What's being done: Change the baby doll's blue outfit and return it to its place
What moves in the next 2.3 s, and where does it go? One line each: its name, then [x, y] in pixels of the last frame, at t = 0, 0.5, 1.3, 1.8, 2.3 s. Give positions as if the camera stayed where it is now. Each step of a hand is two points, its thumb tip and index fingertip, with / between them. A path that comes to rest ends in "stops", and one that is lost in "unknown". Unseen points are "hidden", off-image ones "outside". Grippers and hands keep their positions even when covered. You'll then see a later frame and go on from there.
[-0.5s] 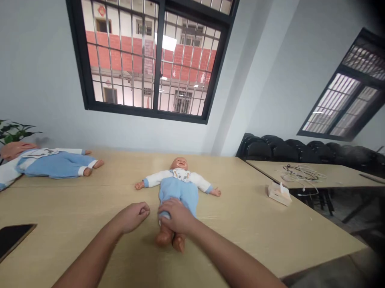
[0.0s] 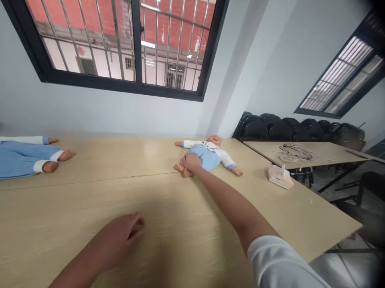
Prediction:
baby doll in blue and white outfit: [206, 156] [223, 148] [231, 150] stops
left hand: [141, 231]/[140, 231] [141, 223]/[137, 231] [142, 227]/[143, 226] [143, 218]/[142, 221] [136, 205]/[136, 212]
right hand: [183, 158]/[185, 162] [197, 143]/[199, 142] [207, 174]/[205, 173] [203, 173]/[200, 173] [188, 187]/[184, 183]

